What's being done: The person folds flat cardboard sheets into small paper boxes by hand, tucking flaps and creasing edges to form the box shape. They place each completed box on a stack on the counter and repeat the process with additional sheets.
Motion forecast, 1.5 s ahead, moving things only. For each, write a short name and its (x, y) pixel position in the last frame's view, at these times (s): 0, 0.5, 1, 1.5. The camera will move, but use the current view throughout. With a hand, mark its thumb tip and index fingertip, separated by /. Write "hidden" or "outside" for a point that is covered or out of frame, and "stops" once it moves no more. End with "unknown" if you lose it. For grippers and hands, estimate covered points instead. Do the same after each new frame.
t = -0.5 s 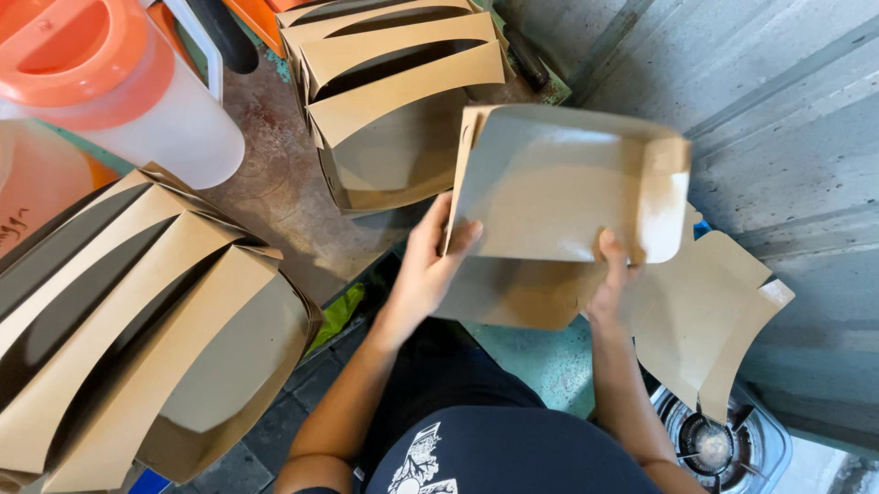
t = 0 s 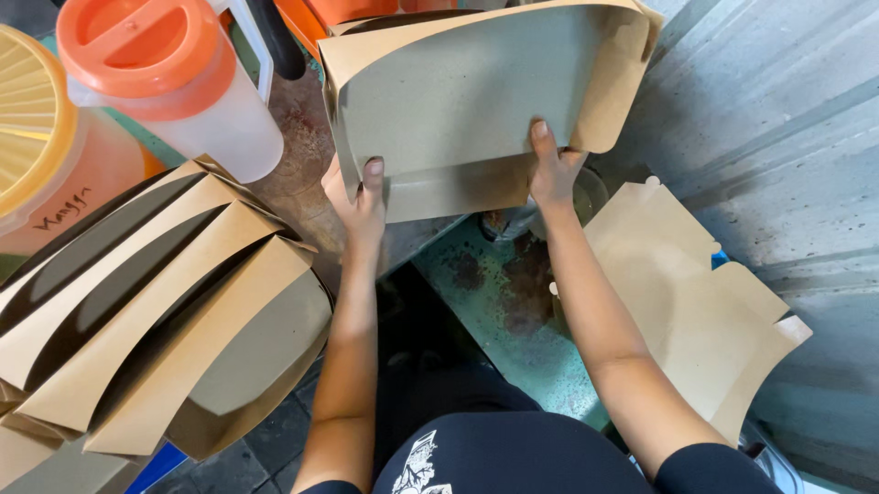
folded brown cardboard box: (481, 110) (457, 116) (446, 120) (435, 114)
left hand: (375, 158)/(372, 152) (361, 147)/(360, 144) (354, 129)/(347, 116) (346, 109)/(341, 99)
right hand: (539, 123)/(546, 105) (510, 110)/(508, 115) (492, 113)/(495, 101) (506, 65)/(505, 49)

